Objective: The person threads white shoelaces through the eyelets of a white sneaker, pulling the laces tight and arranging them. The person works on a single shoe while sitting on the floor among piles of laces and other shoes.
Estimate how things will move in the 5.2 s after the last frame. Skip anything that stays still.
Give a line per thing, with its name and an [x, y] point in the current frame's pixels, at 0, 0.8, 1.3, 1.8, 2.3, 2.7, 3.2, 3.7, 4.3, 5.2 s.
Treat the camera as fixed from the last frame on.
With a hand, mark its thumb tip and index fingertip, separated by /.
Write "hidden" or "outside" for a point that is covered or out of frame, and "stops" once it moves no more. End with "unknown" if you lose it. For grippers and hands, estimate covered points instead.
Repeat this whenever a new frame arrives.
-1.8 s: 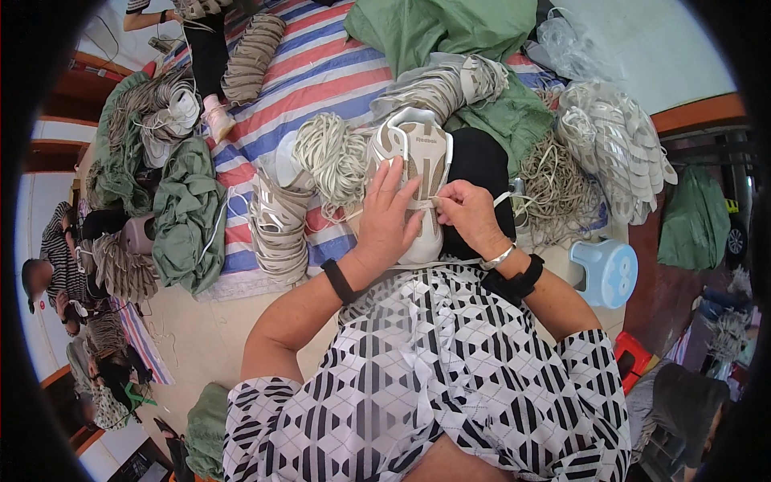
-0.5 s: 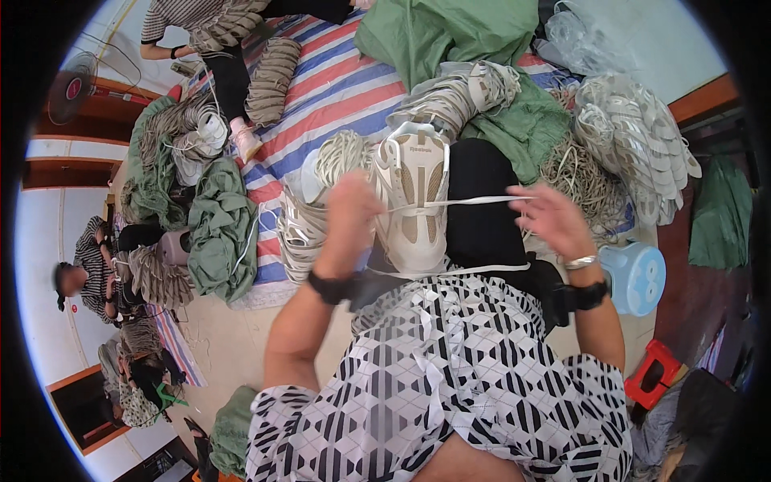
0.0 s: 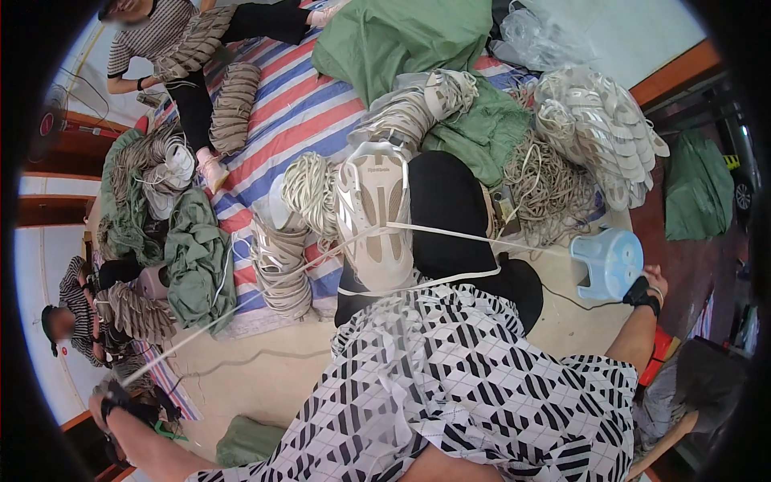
white shoelace: [383, 227] [395, 227] [402, 230] [403, 226] [399, 231] [390, 229] [383, 224] [387, 227] [401, 224] [386, 228]
left hand: [102, 402]/[106, 410] [369, 192]/[374, 189] [390, 227]/[392, 220] [394, 224]/[393, 218] [395, 230]/[389, 221] [378, 200]/[383, 197] [385, 222]/[379, 223] [338, 153]/[335, 156] [349, 221]/[353, 207] [367, 233]/[365, 238]
right hand: [641, 261]/[640, 259] [418, 188]/[419, 187] [415, 230]/[418, 227] [412, 225]/[416, 222] [402, 227]/[402, 233] [404, 230]/[402, 217] [394, 224]/[396, 223] [388, 209]/[389, 203] [627, 165]/[619, 159] [389, 194]/[382, 203]

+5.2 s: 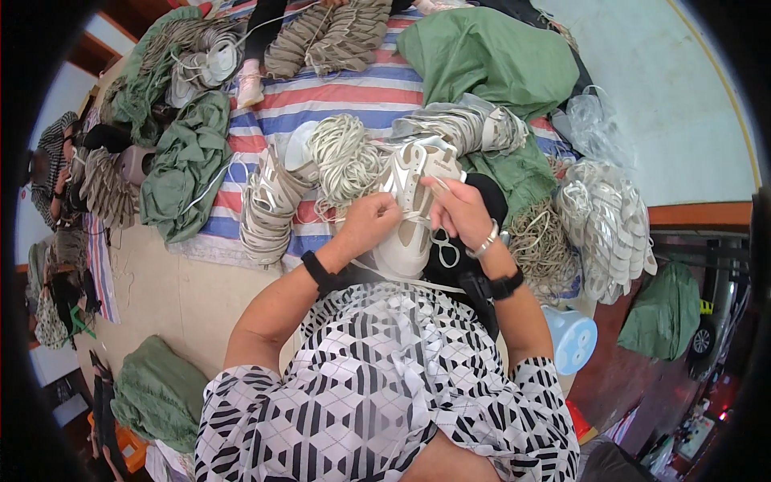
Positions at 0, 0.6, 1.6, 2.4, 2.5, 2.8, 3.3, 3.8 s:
left hand: [396, 214]/[390, 218] [401, 214]/[392, 216] [398, 219]/[402, 204] [410, 217]/[403, 206] [411, 217]/[404, 205] [409, 216]/[405, 204] [400, 219]/[406, 206] [400, 221]/[403, 210]
right hand: [441, 189]/[428, 194] [423, 201]/[411, 210] [412, 213]/[409, 211] [416, 213]/[418, 214] [418, 214]/[420, 214] [421, 208]/[418, 203] [415, 215]/[414, 209] [413, 218]/[414, 213]

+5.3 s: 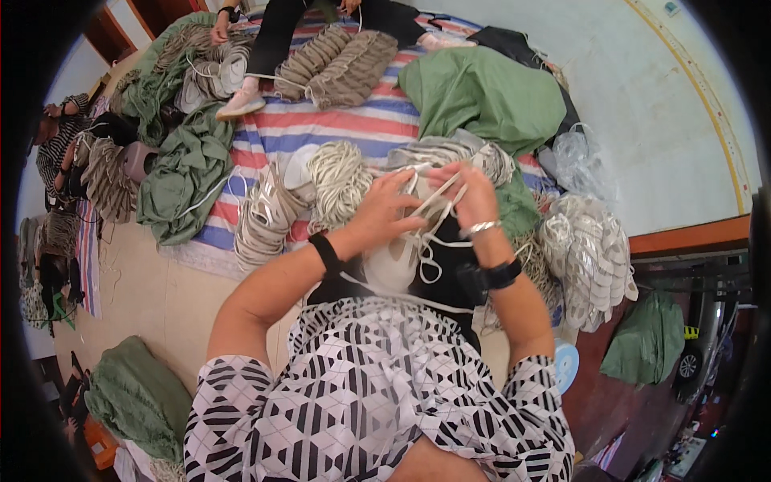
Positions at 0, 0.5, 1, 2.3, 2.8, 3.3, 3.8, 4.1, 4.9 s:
white shoelace: [429, 217] [445, 227] [488, 226] [431, 240] [441, 232] [419, 210] [474, 210] [464, 216] [400, 229]
left hand: [415, 220]/[423, 203] [392, 219]/[414, 211] [483, 221]/[470, 230] [409, 238]/[415, 232] [408, 243]/[408, 239] [399, 253]/[394, 227] [404, 218]/[405, 205] [420, 232]/[421, 229] [190, 142]/[194, 138]
right hand: [465, 163]/[449, 166] [751, 234]/[750, 233] [669, 181]/[663, 177] [437, 237]/[438, 243] [464, 230]/[460, 240] [432, 138]/[439, 160] [494, 167]/[509, 173] [505, 210]/[513, 207] [548, 311]/[550, 313]

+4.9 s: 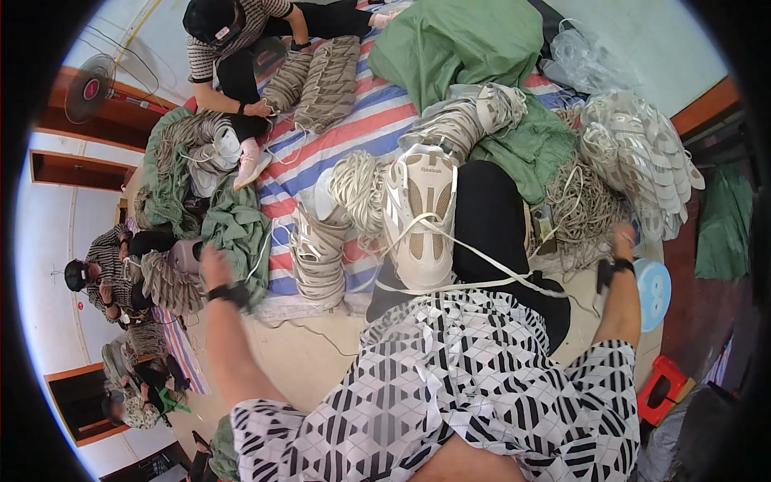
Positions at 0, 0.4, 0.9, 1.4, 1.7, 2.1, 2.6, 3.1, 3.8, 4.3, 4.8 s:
left hand: [211, 245]/[212, 240] [385, 208]/[393, 204] [393, 232]/[399, 245] [395, 222]/[397, 238] [399, 225]/[396, 234] [397, 220]/[404, 211] [399, 218]/[394, 213] [437, 191]/[431, 198] [403, 178]/[403, 184] [186, 232]/[185, 238] [377, 222]/[387, 204]
right hand: [614, 226]/[617, 227] [450, 220]/[454, 221] [447, 221]/[451, 223] [451, 223]/[451, 222] [450, 224]/[450, 223] [440, 224]/[436, 219] [442, 226]/[437, 220] [442, 223]/[441, 220] [427, 228]/[425, 222] [671, 183]/[667, 180] [472, 197]/[468, 203]

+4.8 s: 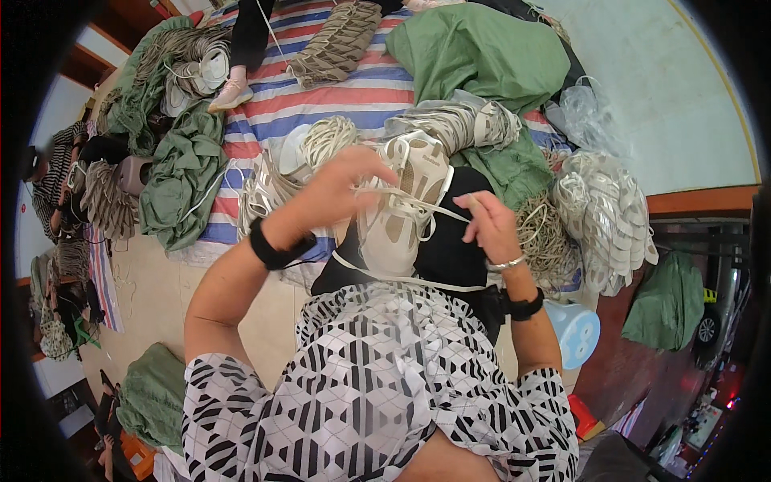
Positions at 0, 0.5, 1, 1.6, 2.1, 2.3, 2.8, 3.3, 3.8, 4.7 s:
left hand: [373, 189]/[392, 176] [381, 180]/[381, 173] [375, 195]/[368, 189] [358, 137]/[357, 133] [310, 119]/[310, 117] [297, 115]/[298, 112] [286, 109]/[286, 107] [358, 164]/[368, 151] [396, 200]/[396, 189] [386, 189]/[377, 201]
right hand: [470, 202]/[462, 205] [463, 193]/[460, 196] [442, 238]/[431, 229] [440, 213]/[446, 206] [444, 200]/[437, 197] [457, 201]/[453, 201] [455, 224]/[458, 222] [517, 246]/[515, 243] [442, 211]/[444, 210] [437, 209]/[435, 210]

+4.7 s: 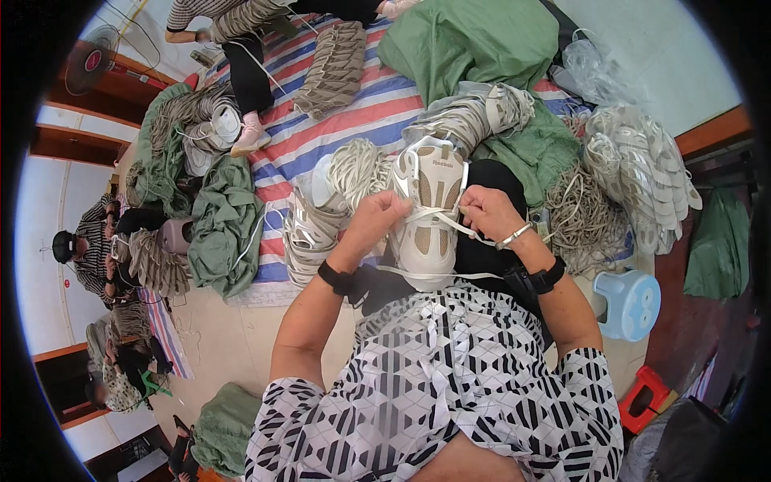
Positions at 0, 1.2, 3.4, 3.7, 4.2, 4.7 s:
left hand: [409, 202]/[405, 215] [417, 207]/[412, 202] [417, 211]/[416, 208] [400, 199]/[399, 198] [393, 204]/[391, 204] [323, 149]/[322, 156]
right hand: [464, 208]/[464, 210] [447, 206]/[449, 200] [509, 170]/[507, 172] [541, 192]/[538, 189] [458, 235]/[462, 232] [481, 181]/[480, 183]

